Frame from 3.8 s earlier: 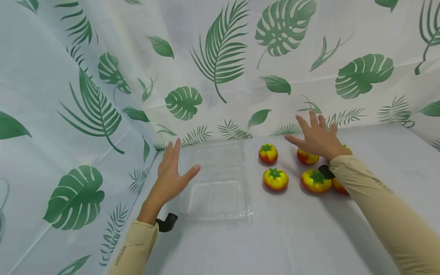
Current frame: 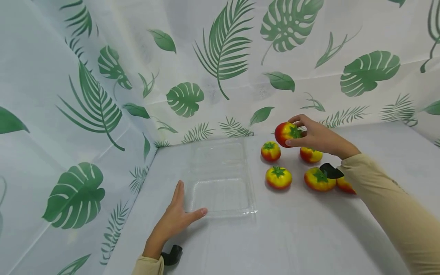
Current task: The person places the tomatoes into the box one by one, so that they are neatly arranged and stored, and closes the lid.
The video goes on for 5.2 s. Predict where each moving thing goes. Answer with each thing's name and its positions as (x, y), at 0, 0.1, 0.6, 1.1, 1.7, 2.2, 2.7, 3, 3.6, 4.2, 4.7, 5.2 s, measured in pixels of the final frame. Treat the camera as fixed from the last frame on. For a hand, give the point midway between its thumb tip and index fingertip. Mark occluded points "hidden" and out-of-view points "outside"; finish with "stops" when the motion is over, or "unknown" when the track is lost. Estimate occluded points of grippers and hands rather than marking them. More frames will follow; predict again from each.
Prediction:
red-yellow tomato: (287, 134) (279, 136) (241, 147) (208, 163) (199, 178) (198, 181) stops
right hand: (293, 134) (286, 135) (248, 145) (215, 163) (205, 177) (204, 180) (204, 179) (203, 179) (209, 173) (219, 164) (241, 161) (273, 163)

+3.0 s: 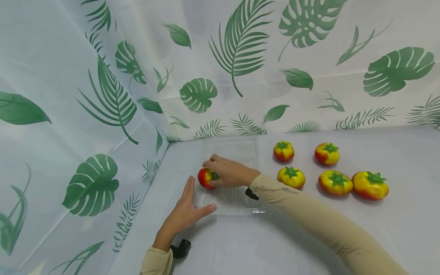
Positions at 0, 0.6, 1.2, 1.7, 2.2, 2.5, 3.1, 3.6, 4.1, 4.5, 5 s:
red-yellow tomato: (370, 186) (370, 186) (370, 186) (370, 186) (370, 186) (370, 186) (370, 186) (373, 186) (374, 184) (376, 171) (349, 160)
right hand: (213, 175) (219, 170) (230, 162) (252, 160) (286, 163) (314, 165) (357, 170) (364, 181) (370, 179) (376, 168) (351, 157)

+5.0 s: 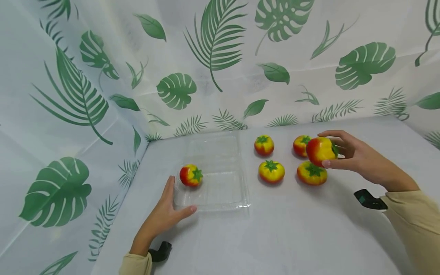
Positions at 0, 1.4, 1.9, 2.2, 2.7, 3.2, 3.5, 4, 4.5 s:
red-yellow tomato: (322, 151) (201, 171) (195, 186) (192, 190) (191, 193) stops
right hand: (326, 148) (204, 165) (197, 181) (195, 187) (193, 191) (195, 191) (196, 191) (197, 191) (200, 185)

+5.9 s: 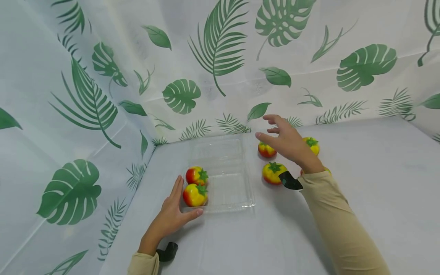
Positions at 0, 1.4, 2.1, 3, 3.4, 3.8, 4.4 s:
red-yellow tomato: (309, 147) (306, 148) (306, 147) (287, 132) (273, 133) (264, 135) (245, 140)
right hand: (266, 127) (302, 141) (306, 145) (287, 129) (273, 132) (264, 134) (247, 137)

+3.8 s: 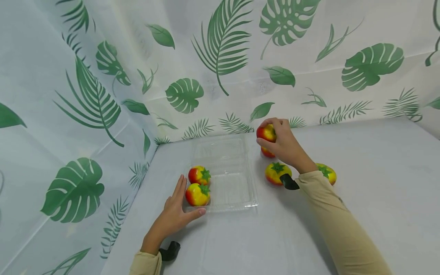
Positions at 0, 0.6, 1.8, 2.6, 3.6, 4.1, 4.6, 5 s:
red-yellow tomato: (267, 134) (248, 140) (214, 160) (217, 169) (219, 173) stops
right hand: (267, 134) (250, 137) (217, 161) (220, 170) (222, 175) stops

